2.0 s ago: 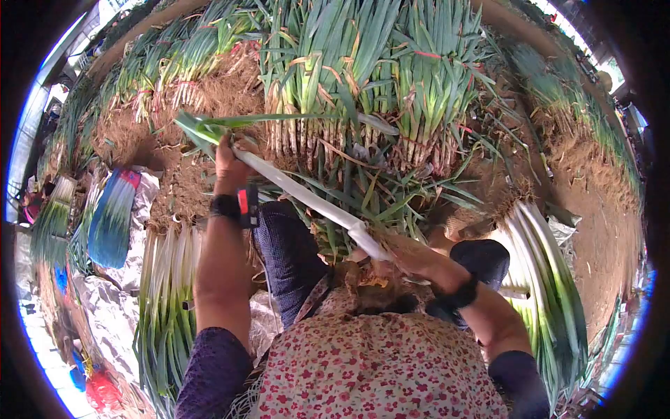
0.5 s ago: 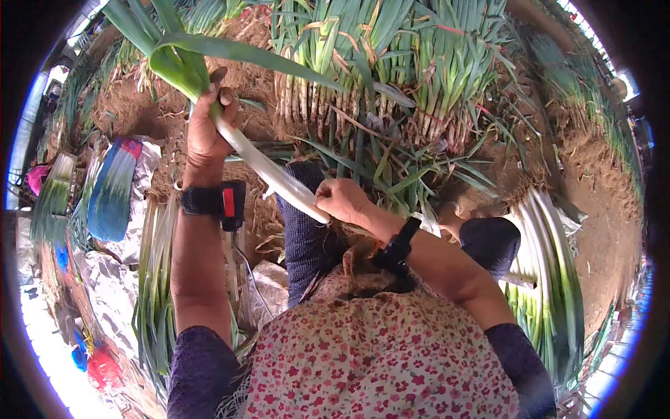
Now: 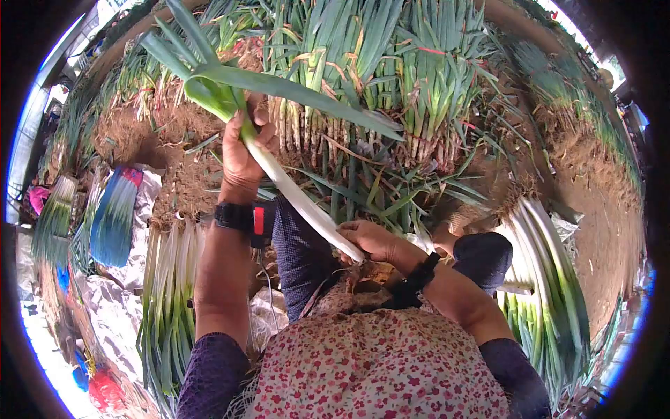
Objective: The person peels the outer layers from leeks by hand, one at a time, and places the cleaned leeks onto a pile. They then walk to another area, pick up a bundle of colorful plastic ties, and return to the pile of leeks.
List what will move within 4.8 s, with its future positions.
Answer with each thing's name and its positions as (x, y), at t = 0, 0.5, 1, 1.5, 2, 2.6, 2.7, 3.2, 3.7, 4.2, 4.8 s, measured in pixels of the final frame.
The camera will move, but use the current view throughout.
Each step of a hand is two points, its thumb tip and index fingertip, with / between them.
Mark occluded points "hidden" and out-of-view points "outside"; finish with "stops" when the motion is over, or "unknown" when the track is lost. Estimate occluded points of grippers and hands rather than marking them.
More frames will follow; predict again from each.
leek with long bent leaf: (256, 150) (305, 120) (471, 168) (570, 373) (552, 316) hidden hidden hidden hidden hidden hidden
thick leek: hidden hidden hidden hidden hidden (300, 112) (300, 112) (300, 112) (297, 113) (278, 115) (306, 149)
thin leek: hidden hidden hidden hidden hidden hidden hidden hidden (275, 108) (254, 104) (267, 107)
left hand: (239, 114)/(261, 97) (303, 65)/(338, 63) (467, 197)/(462, 146) (391, 216)/(388, 219) (371, 170)/(371, 177) (320, 125)/(317, 118) (306, 128)/(303, 120) (280, 118)/(282, 115) (274, 129)/(275, 126) (283, 125)/(282, 123) (326, 168)/(324, 171)
right hand: (337, 234)/(329, 237) (376, 274)/(376, 264) (488, 144)/(487, 128) (589, 378)/(591, 374) (556, 372)/(557, 368) (296, 133)/(294, 136) (284, 144)/(284, 147) (278, 156)/(278, 160) (276, 153)/(276, 156) (285, 148)/(284, 154) (373, 206)/(372, 208)

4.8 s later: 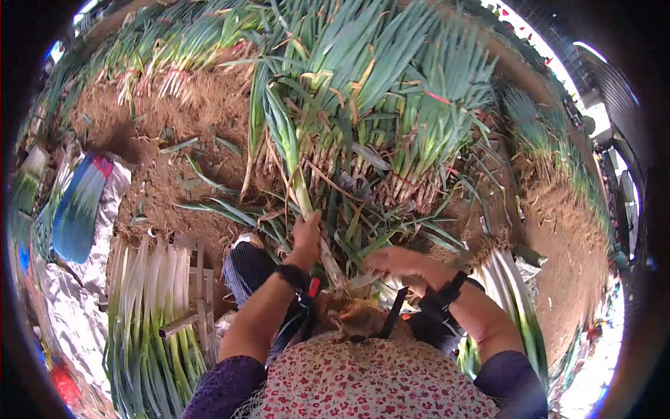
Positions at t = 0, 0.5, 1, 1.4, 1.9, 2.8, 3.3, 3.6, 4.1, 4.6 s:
thick leek: (297, 183) (341, 189) (374, 191) (343, 179) (347, 170) (378, 204) (333, 192) (254, 190) (179, 169) (313, 162)
outer leek layer with two leaves: hidden hidden hidden hidden hidden (388, 189) (399, 200) (424, 263) (425, 302) hidden
left hand: (320, 212)/(316, 213) (378, 248)/(368, 243) (399, 170)/(399, 164) (359, 182)/(356, 163) (389, 185)/(384, 167) (398, 208)/(402, 193) (339, 164)/(346, 164) (246, 159)/(245, 156) (145, 134)/(146, 133) (298, 116)/(345, 116)
right hand: (368, 262)/(363, 261) (362, 176)/(353, 166) (418, 195)/(406, 184) (423, 227)/(418, 214) (388, 237)/(411, 196) (403, 208)/(400, 192) (394, 242)/(398, 221) (432, 283)/(424, 283) (435, 293)/(436, 285) (363, 256)/(372, 228)

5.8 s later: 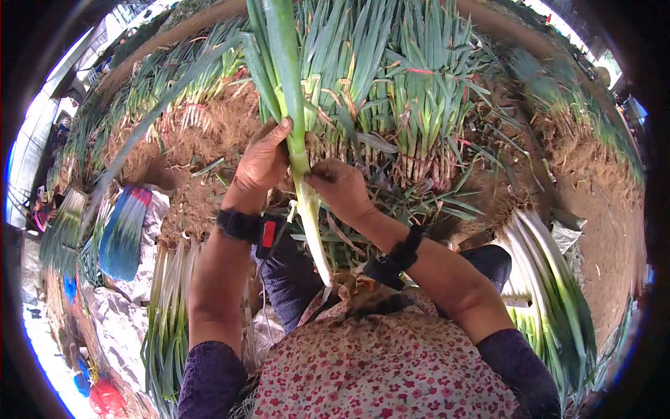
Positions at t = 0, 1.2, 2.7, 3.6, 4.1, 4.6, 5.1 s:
thick leek: (299, 162) (264, 188) (321, 130) (560, 212) (600, 278) (587, 260) (569, 264)
left hand: (285, 118)/(300, 116) (260, 163)/(260, 168) (342, 144)/(335, 136) (525, 206)/(547, 189) (525, 207)/(533, 195) (546, 207)/(558, 194) (535, 210)/(537, 205)
right hand: (309, 180)/(314, 176) (383, 284)/(385, 280) (425, 274)/(423, 261) (585, 232)/(582, 216) (605, 314)/(611, 301) (590, 283)/(592, 273) (575, 285)/(575, 282)

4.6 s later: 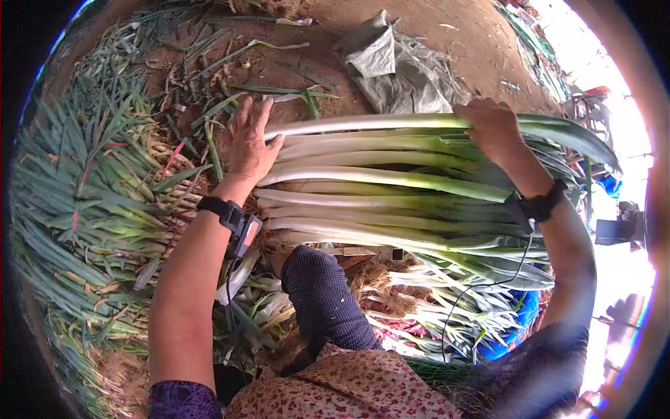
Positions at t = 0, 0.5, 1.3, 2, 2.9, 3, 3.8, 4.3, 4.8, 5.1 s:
thick leek: (429, 122) (403, 127) (409, 125) (425, 123) (414, 128) (406, 125) (399, 127) (406, 128) stops
left hand: (276, 134)/(267, 99) (281, 137)/(278, 124) (279, 139)/(276, 128) (277, 134)/(277, 126) (277, 138)/(277, 129) (279, 139)/(280, 128) (276, 135)/(274, 119) (283, 130)/(276, 114) (281, 124)/(279, 108) (295, 136)/(293, 129)
right hand: (471, 128)/(460, 111) (446, 138)/(441, 126) (444, 137)/(440, 130) (476, 119)/(476, 121) (494, 130)/(509, 134) (496, 126)/(515, 129) (498, 113)/(503, 110) (506, 123)/(499, 112) (494, 110)/(484, 103) (481, 131)/(479, 129)

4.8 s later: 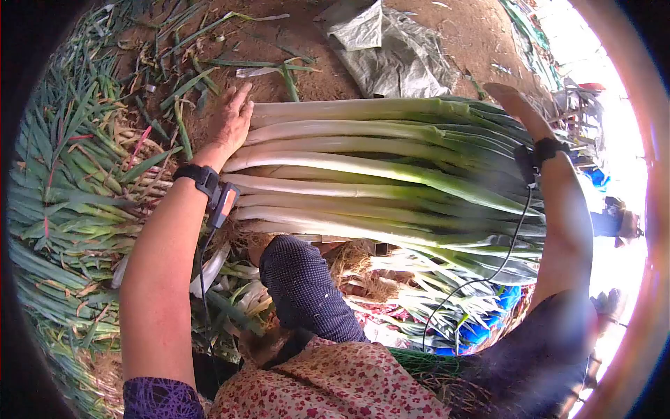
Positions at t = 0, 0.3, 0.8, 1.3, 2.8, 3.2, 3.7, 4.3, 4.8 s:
left hand: (250, 102)/(248, 84) (266, 115)/(264, 107) (263, 127)/(266, 113) (254, 118)/(250, 100) (147, 366)/(146, 358) (131, 379)/(127, 371) (124, 390)/(119, 386) (129, 400)/(127, 395) (140, 404)/(136, 397)
right hand: (494, 95)/(483, 86) (478, 116)/(475, 113) (473, 115)/(469, 109) (478, 112)/(476, 101) (159, 329)/(156, 318) (131, 355)/(134, 350) (116, 344)/(117, 339) (134, 352)/(133, 345) (137, 359)/(142, 348)

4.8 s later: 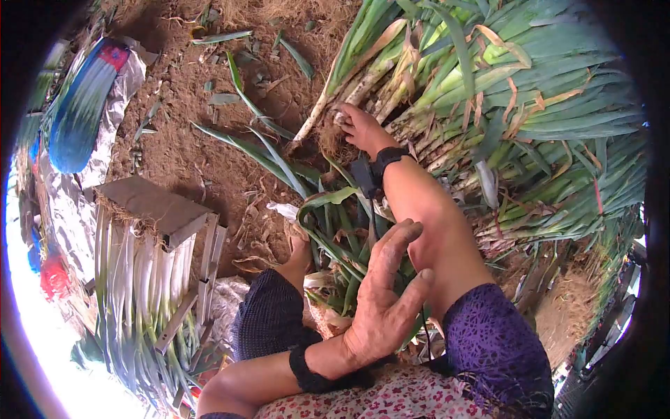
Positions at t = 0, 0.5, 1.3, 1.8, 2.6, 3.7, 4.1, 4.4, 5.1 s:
thick leek: (421, 107) (421, 107) (426, 110) (441, 128) outside outside hidden hidden hidden
outer leek layer with one leaf: hidden hidden hidden hidden hidden hidden hidden (513, 416) outside
left hand: (426, 278)/(412, 226) (427, 283)/(416, 236) (432, 287)/(431, 244) (434, 295)/(438, 255) (467, 294)/(475, 267) (456, 335)/(459, 306) outside/(514, 410) outside/(516, 411) (530, 392)/(527, 363)
right hand: (343, 103)/(345, 109) (371, 109)/(381, 115) (380, 89)/(388, 88) (395, 100)/(402, 92) (543, 276)/(533, 267) outside/(417, 408) (450, 415)/(484, 397) outside/(487, 409) outside

